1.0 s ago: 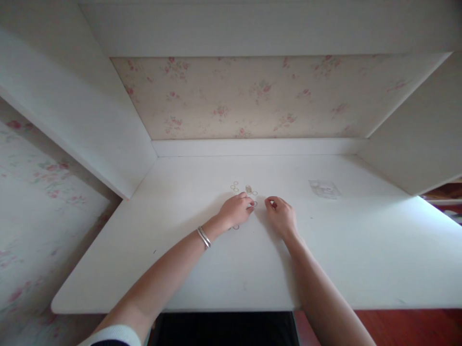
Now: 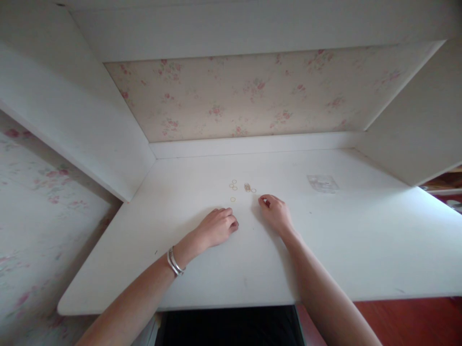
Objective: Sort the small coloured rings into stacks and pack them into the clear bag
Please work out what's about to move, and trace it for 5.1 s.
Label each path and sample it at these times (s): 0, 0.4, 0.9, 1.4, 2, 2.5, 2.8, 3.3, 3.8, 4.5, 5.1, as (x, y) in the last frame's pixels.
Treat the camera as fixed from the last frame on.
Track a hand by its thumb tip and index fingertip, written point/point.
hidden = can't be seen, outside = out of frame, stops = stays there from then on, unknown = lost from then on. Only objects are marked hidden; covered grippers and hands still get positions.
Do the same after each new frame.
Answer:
small dark ring: (237, 226) (237, 221) (229, 225) stops
small yellow ring: (232, 200) (232, 200) (232, 200) (232, 200) (232, 200) (238, 204) (238, 211) (233, 225) stops
small yellow ring: (235, 188) (235, 188) (235, 188) (235, 188) (235, 188) (235, 188) (235, 188) (235, 188) (235, 188) (236, 197) (235, 226)
left hand: (237, 225)/(236, 228) (234, 219)/(235, 222) (228, 224)/(228, 226) (230, 228)/(229, 227) (229, 229)/(228, 227) (226, 229)/(227, 225) (225, 229)/(226, 225) (218, 216)/(220, 215) (232, 203)/(233, 205) (238, 201)/(238, 204) (234, 224)/(236, 228)
right hand: (262, 200)/(259, 200) (262, 199)/(259, 201) (262, 201)/(258, 201) (261, 201)/(257, 202) (255, 203)/(251, 202) (240, 206)/(239, 207) (241, 213)/(239, 214) (236, 226)/(234, 228) (261, 202)/(257, 200) stops

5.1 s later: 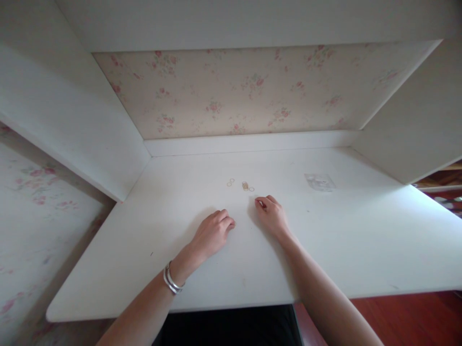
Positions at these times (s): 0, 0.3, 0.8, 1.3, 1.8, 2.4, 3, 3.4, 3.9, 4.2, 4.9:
small yellow ring: (229, 184) (229, 184) (229, 184) (230, 191) (231, 224) stops
small yellow ring: hidden hidden hidden hidden hidden (242, 187) (243, 188) (244, 188) (246, 189) (245, 191) (238, 197)
left hand: (232, 224)/(234, 228) (230, 221)/(231, 225) (209, 211)/(212, 212) (206, 211)/(208, 213) (207, 213)/(210, 214) (220, 210)/(223, 211) (245, 184)/(247, 185) (247, 188)/(248, 188) (246, 189)/(247, 190) (247, 190)/(247, 191) (238, 197)/(239, 199)
right hand: (259, 202)/(254, 202) (259, 202)/(254, 202) (238, 202)/(234, 198) (231, 195)/(231, 198) (235, 226)/(231, 227) (245, 215)/(242, 216) (252, 209)/(246, 211) (251, 210)/(246, 212) (249, 211)/(245, 213) (249, 211)/(245, 213) (253, 208)/(247, 210)

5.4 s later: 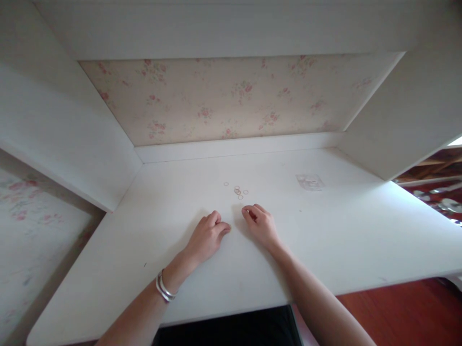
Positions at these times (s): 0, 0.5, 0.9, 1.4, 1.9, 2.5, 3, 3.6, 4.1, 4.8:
small yellow ring: (238, 191) (238, 191) (237, 190) (239, 191) (240, 191) (241, 193) (246, 189) (228, 229) stops
small orange ring: (240, 197) (240, 197) (240, 197) (240, 197) (240, 197) (240, 197) (240, 197) (240, 197) (240, 197) (237, 210)
left hand: (227, 229)/(230, 230) (216, 217)/(218, 218) (210, 215)/(213, 216) (209, 216)/(213, 217) stops
right hand: (246, 211)/(242, 213) (249, 202)/(246, 204) (239, 195)/(239, 198) (239, 195)/(239, 196) (242, 194)/(241, 197) (243, 193)/(243, 196) (246, 189)/(245, 193) (232, 230)/(231, 233) (235, 219)/(233, 220) (238, 212)/(237, 215)

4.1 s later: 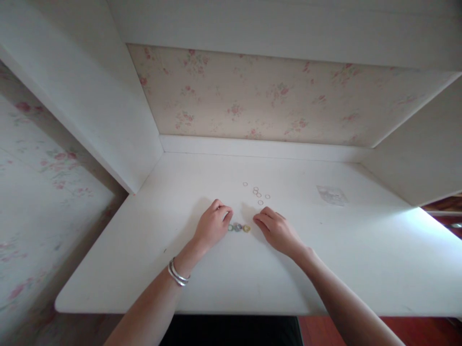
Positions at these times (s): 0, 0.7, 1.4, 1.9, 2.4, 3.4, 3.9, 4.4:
small orange ring: (261, 203) (257, 211) (253, 229) stops
small orange ring: (267, 196) (267, 196) (267, 196) (268, 199) (264, 213) (255, 228) stops
left hand: (231, 212)/(233, 214) (231, 212)/(232, 214) (231, 212)/(232, 213) (231, 212)/(233, 214) (226, 208)/(228, 209) (226, 207)/(227, 208) (232, 204)/(233, 206) (249, 188)/(248, 187)
right hand: (258, 220)/(254, 221) (260, 213)/(257, 216) (265, 218)/(260, 214) (271, 205)/(268, 205) (270, 217)/(266, 218) (260, 230)/(256, 232) (268, 221)/(263, 221) (275, 212)/(271, 212)

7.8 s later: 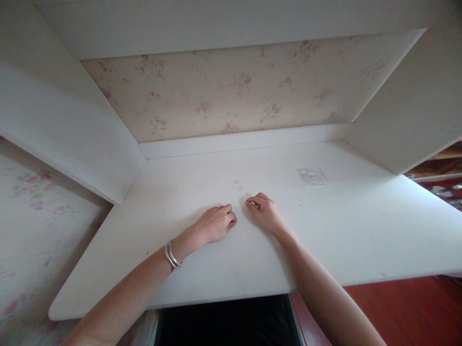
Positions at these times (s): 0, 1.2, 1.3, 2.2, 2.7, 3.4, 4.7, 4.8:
small orange ring: (240, 188) (232, 221) (232, 220) (233, 219) (233, 219) (233, 219) hidden hidden
small orange ring: (237, 182) (237, 182) (237, 182) (236, 174) (236, 173) (235, 195) (232, 220) (232, 220)
left hand: (235, 222)/(233, 225) (202, 211)/(204, 213) (202, 211)/(204, 213) (239, 183)/(238, 184) (237, 179)/(237, 173) (235, 195)/(235, 198) (198, 212)/(201, 212) (198, 212)/(202, 212)
right hand: (249, 203)/(246, 204) (237, 217)/(233, 218) (236, 220)/(232, 221) (254, 196)/(251, 197) stops

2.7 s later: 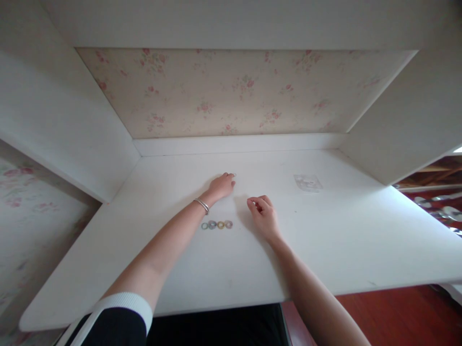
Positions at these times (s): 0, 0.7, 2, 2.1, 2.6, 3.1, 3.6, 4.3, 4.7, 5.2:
clear plastic box base: (308, 184) (308, 184) (308, 184) (308, 184) (308, 184) (311, 186) (247, 186) (214, 197) (214, 196) (210, 200)
clear plastic lid: (308, 181) (308, 181) (308, 181) (308, 181) (308, 181) (311, 183) (247, 183) (214, 194) (237, 193) (278, 202)
small orange ring: (233, 176) (232, 198) (228, 224) stops
left hand: (234, 182)/(234, 176) (232, 198)/(232, 201) (193, 215)/(196, 215) (193, 215)/(197, 215) (192, 216)/(196, 216) (192, 215)/(196, 216) (211, 208)/(210, 199) (218, 205)/(214, 185) (218, 207)/(210, 186) (210, 211)/(207, 189)
right hand: (251, 201)/(247, 202) (251, 202)/(247, 203) (250, 201)/(248, 203) (251, 201)/(249, 202) (255, 200)/(253, 199) (298, 182)/(312, 176) (246, 186)/(254, 179) (215, 197)/(219, 193) (247, 183)/(245, 192) (289, 200)/(289, 207)

